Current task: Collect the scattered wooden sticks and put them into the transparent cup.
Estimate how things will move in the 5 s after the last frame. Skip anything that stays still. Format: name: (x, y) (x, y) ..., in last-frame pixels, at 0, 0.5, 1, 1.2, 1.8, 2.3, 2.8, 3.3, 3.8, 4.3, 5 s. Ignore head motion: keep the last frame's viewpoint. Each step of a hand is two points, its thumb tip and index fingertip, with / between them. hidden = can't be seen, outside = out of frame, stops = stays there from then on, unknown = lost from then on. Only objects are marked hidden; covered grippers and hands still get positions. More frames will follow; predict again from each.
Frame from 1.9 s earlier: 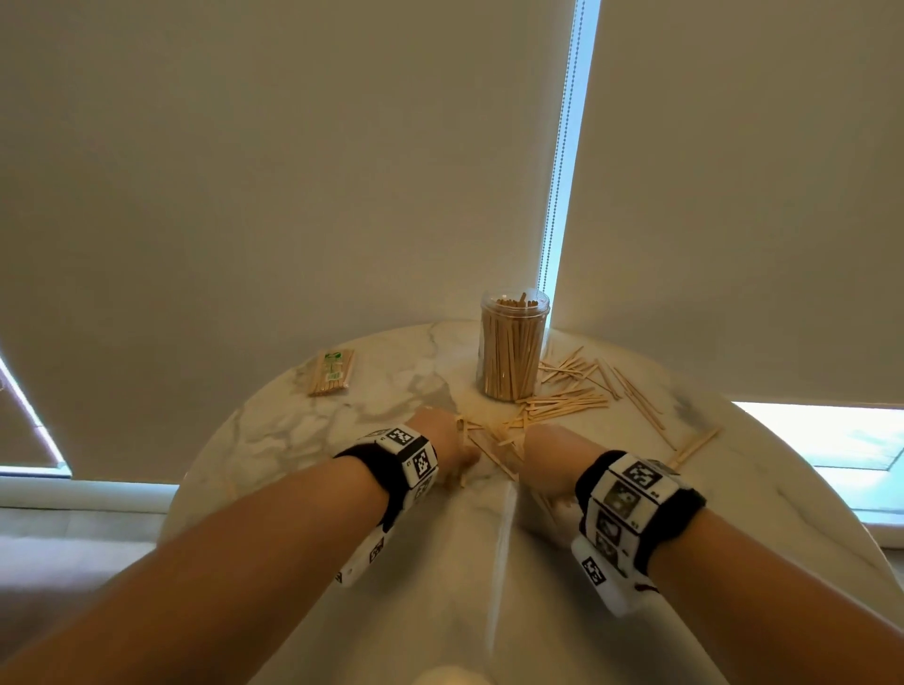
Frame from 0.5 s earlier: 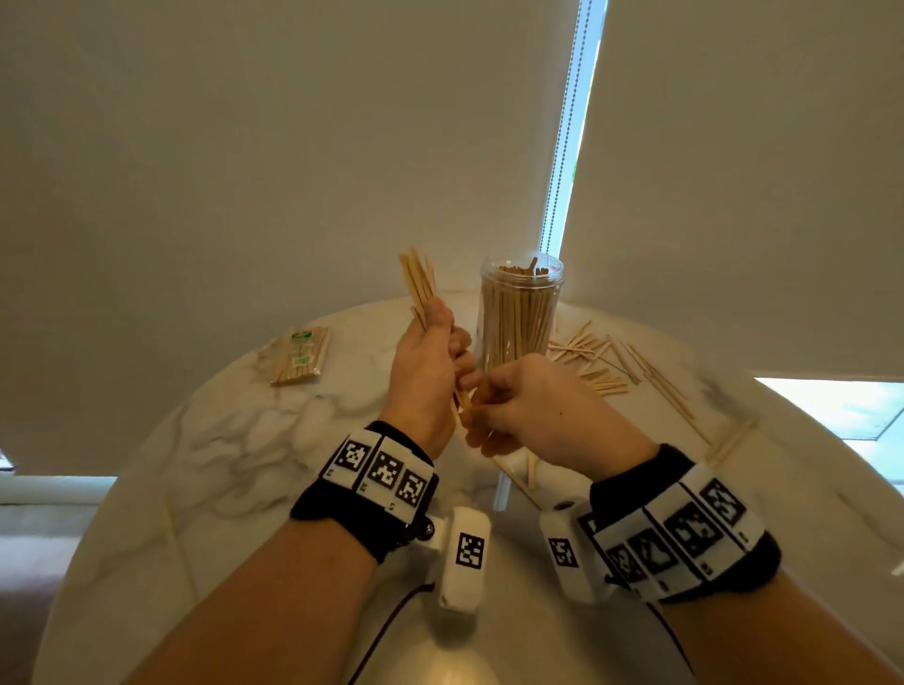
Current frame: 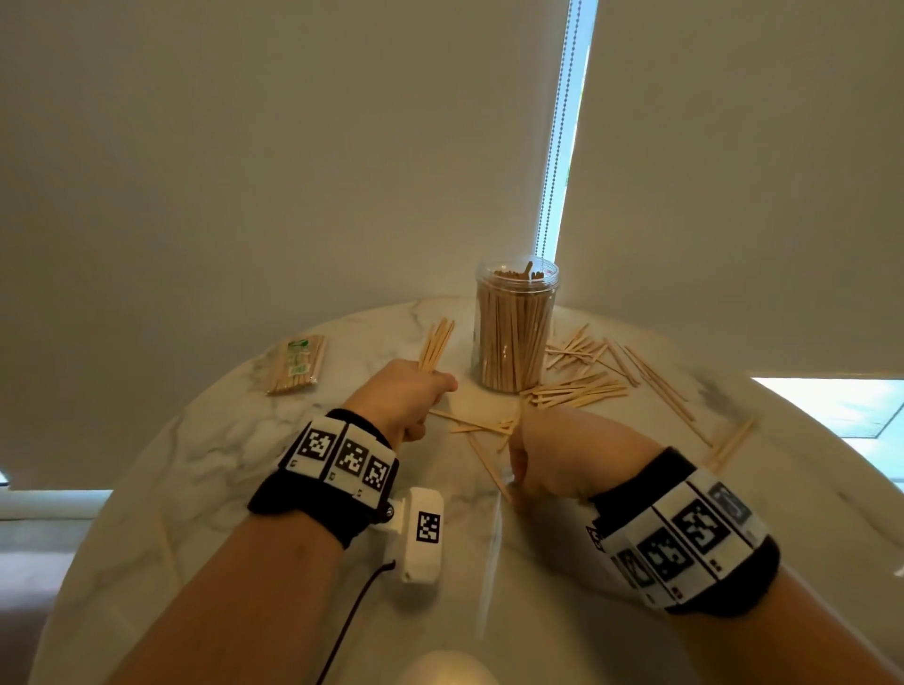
bundle of wooden sticks: (429, 364) (420, 379) (415, 388) (450, 400) (419, 371) (421, 371) (419, 357) (430, 349) (411, 352) (404, 335) (537, 330)
small bunch of wooden sticks: (575, 391) (575, 391) (575, 391) (567, 396) (547, 409) (546, 399) (496, 367) hidden hidden hidden hidden
single wooden stick: (489, 466) (498, 449) (513, 446) (488, 429) hidden hidden hidden hidden hidden hidden hidden
left hand: (452, 380)/(449, 390) (442, 353)/(446, 376) (444, 348)/(434, 377) (479, 341)/(484, 377) (420, 330)/(434, 354) (420, 334)/(429, 357) (445, 318)/(456, 328) (439, 331)/(466, 341) (414, 318)/(437, 329) (404, 299)/(425, 323) (568, 355)/(551, 374)
right hand: (514, 488)/(520, 475) (510, 469)/(533, 476) (530, 475)/(541, 475) (485, 421)/(489, 404) (568, 396)/(570, 388) (579, 409)/(574, 411) (491, 381)/(490, 384) (445, 368)/(448, 374) (433, 379)/(433, 365) (462, 402)/(463, 403) (595, 215)/(560, 238)

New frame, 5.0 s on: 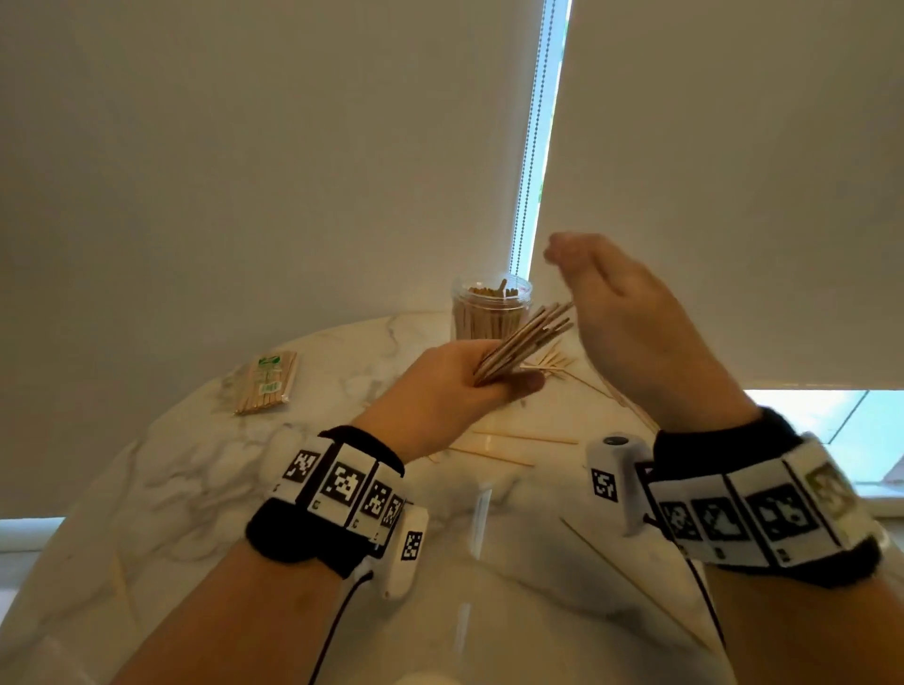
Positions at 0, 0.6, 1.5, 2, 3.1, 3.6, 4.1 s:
bundle of wooden sticks: (511, 349) (506, 376) (490, 346) (511, 352) (498, 283) (492, 282) (502, 288)
left hand: (541, 374)/(525, 392) (552, 398)/(523, 342) (424, 256)/(483, 295) (482, 304)/(498, 337) (519, 332)/(454, 286) stops
right hand: (565, 239)/(532, 259) (506, 319)/(520, 359) (543, 295)/(551, 360) (549, 305)/(560, 368) (482, 236)/(505, 239) (479, 240)/(486, 236) (499, 265)/(499, 268)

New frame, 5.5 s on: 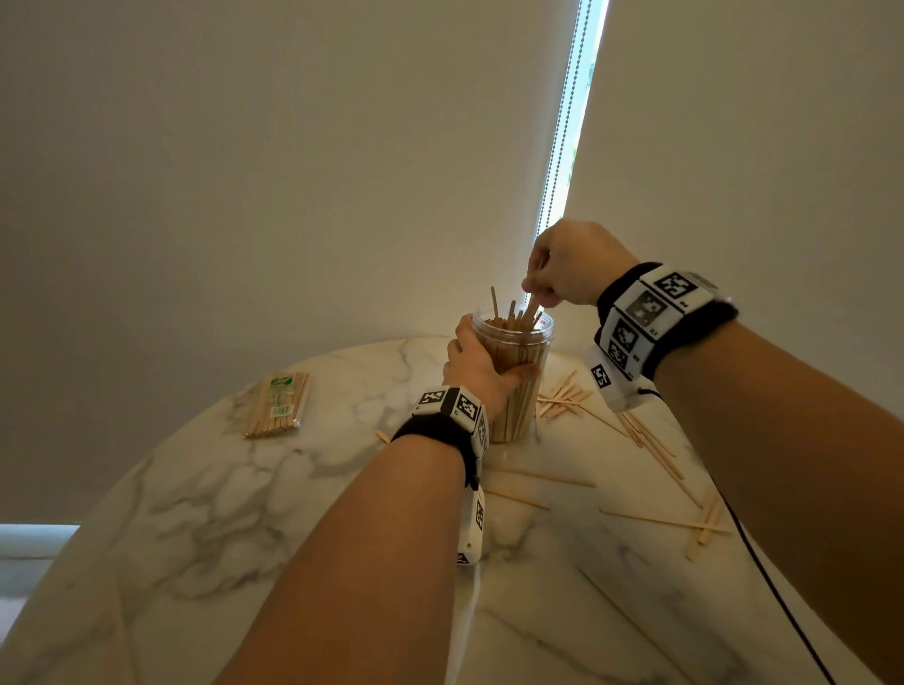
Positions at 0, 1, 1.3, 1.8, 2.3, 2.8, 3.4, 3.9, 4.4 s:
bundle of wooden sticks: hidden hidden hidden hidden hidden hidden hidden (442, 474) (557, 450)
single wooden stick: (636, 624) (636, 624) (636, 624) (636, 624) (614, 603) (564, 549) (515, 496) (533, 506) hidden
left hand: (536, 368)/(469, 317) (535, 367)/(464, 317) (534, 368)/(468, 320) (534, 369)/(471, 327) (406, 442)/(393, 437) (447, 494)/(435, 460) (423, 479)/(420, 459) (462, 481)/(435, 480) (539, 458)/(573, 479)
right hand: (526, 280)/(531, 281) (492, 315)/(492, 315) (500, 309)/(507, 307) (525, 298)/(534, 312) (606, 620)/(641, 611) (527, 498)/(536, 483) (560, 534)/(564, 518) (591, 580)/(597, 567) (547, 489)/(553, 495)

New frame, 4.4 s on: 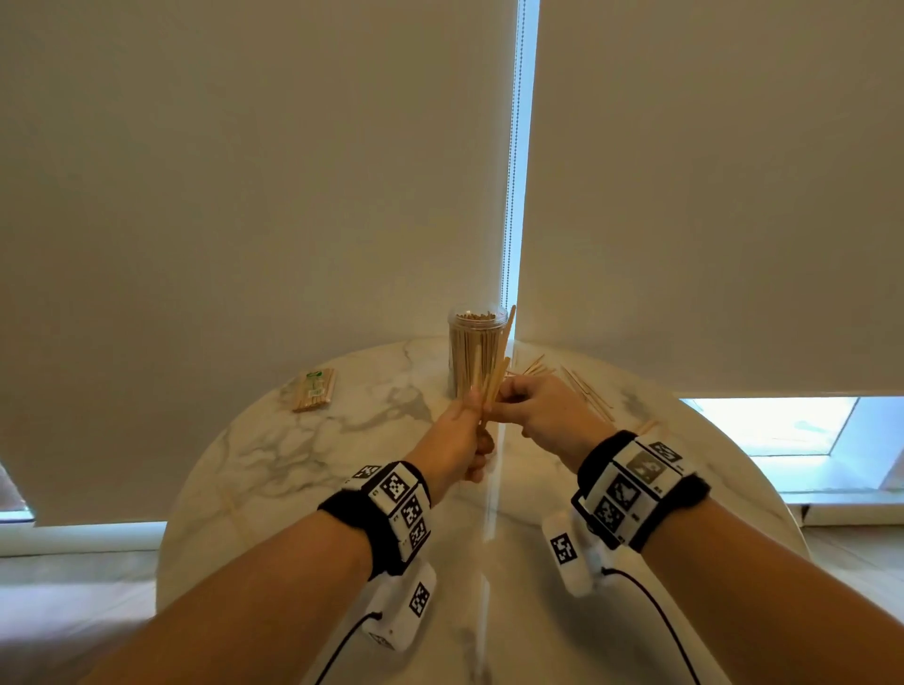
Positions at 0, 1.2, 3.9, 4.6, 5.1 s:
bundle of wooden sticks: (489, 381) (533, 439) (456, 423) (467, 398) (424, 380)
left hand: (478, 386)/(502, 401) (546, 443)/(541, 460) (468, 430)/(470, 445) (469, 386)/(483, 413) (428, 372)/(440, 378)
right hand: (482, 403)/(488, 409) (538, 379)/(527, 394) (508, 471)/(522, 466) (484, 418)/(485, 428) (560, 363)/(577, 371)

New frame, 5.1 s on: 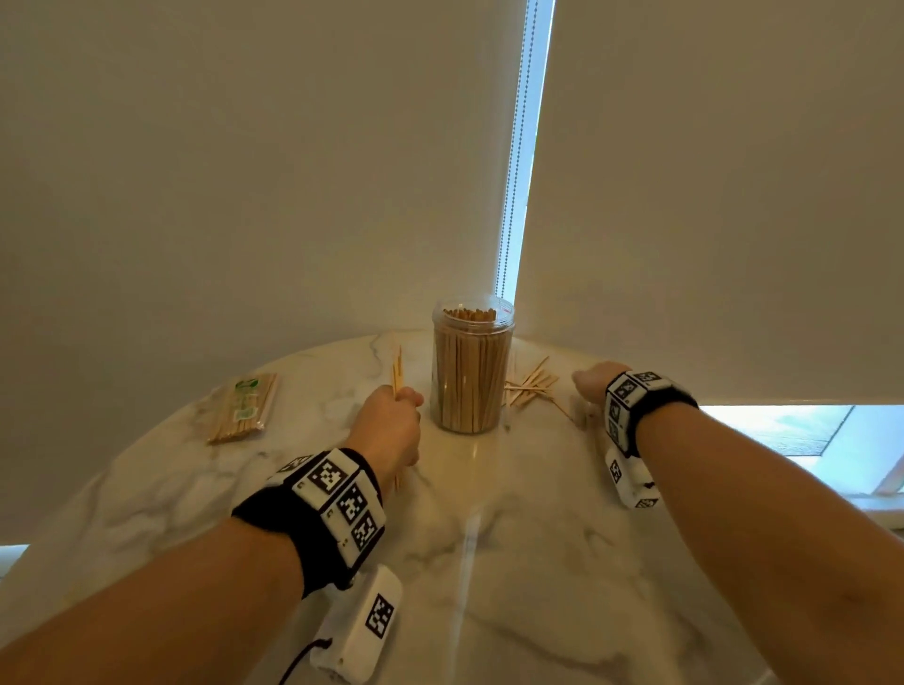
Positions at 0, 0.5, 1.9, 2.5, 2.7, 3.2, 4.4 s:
bundle of wooden sticks: (397, 403) (406, 419) (430, 497) (423, 521) (442, 488) (399, 480) (401, 459)
small bunch of wooden sticks: (531, 386) (529, 401) (523, 527) (501, 535) hidden hidden hidden
left hand: (402, 392)/(420, 398) (412, 399)/(430, 403) (453, 504)/(456, 522) (482, 453)/(475, 519) (465, 446)/(480, 485) (402, 443)/(414, 457) (410, 432)/(421, 436)
right hand: (577, 375)/(595, 383) (495, 387)/(515, 386) (531, 551)/(542, 535) (499, 514)/(497, 526) (456, 491)/(443, 496) (456, 445)/(473, 449) (540, 451)/(547, 463)

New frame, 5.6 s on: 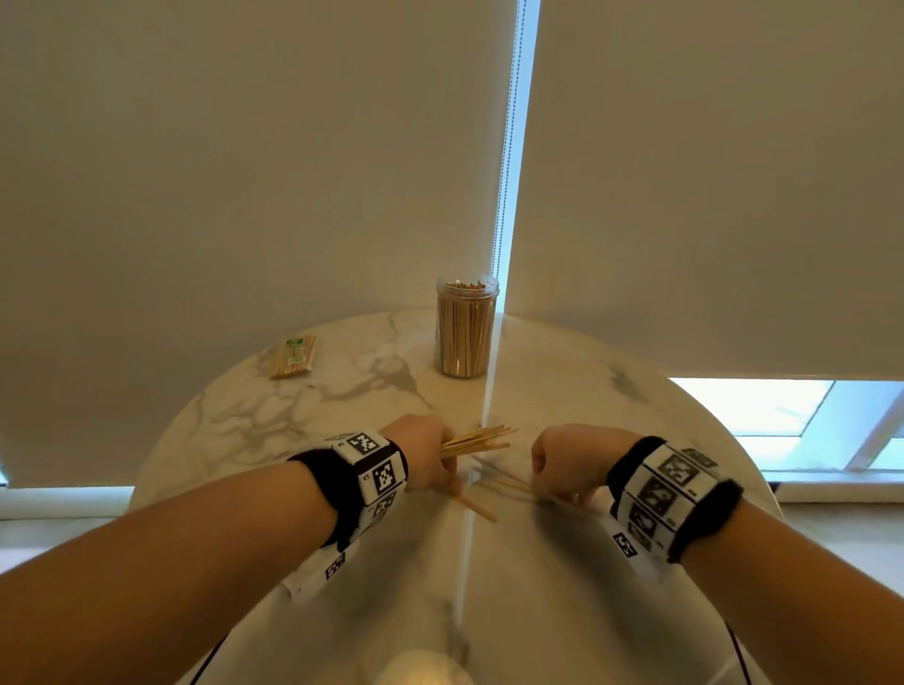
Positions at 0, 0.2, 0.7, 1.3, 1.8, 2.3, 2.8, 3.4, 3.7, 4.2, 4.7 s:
bundle of wooden sticks: (466, 442) (471, 455) (433, 394) (435, 307) (467, 294) (488, 329) (483, 325) (471, 341) (470, 344) (465, 308) (468, 310)
left hand: (465, 491)/(453, 474) (461, 503)/(453, 487) (439, 418)/(446, 431) (446, 282)/(467, 291) (478, 309)/(480, 322) (504, 336)/(504, 348) (491, 338)/(491, 349) (495, 352)/(490, 337) (496, 355)/(486, 296) (415, 250)/(452, 260) (455, 273)/(455, 301)
right hand: (538, 491)/(548, 492) (544, 498)/(553, 502) (537, 481)/(549, 482) (449, 290)/(448, 294) (529, 214)/(533, 208) (484, 289)/(490, 311) (495, 276)/(483, 285) (465, 306)/(486, 339) (463, 305)/(479, 338) (502, 273)/(513, 316) (480, 273)/(494, 318)

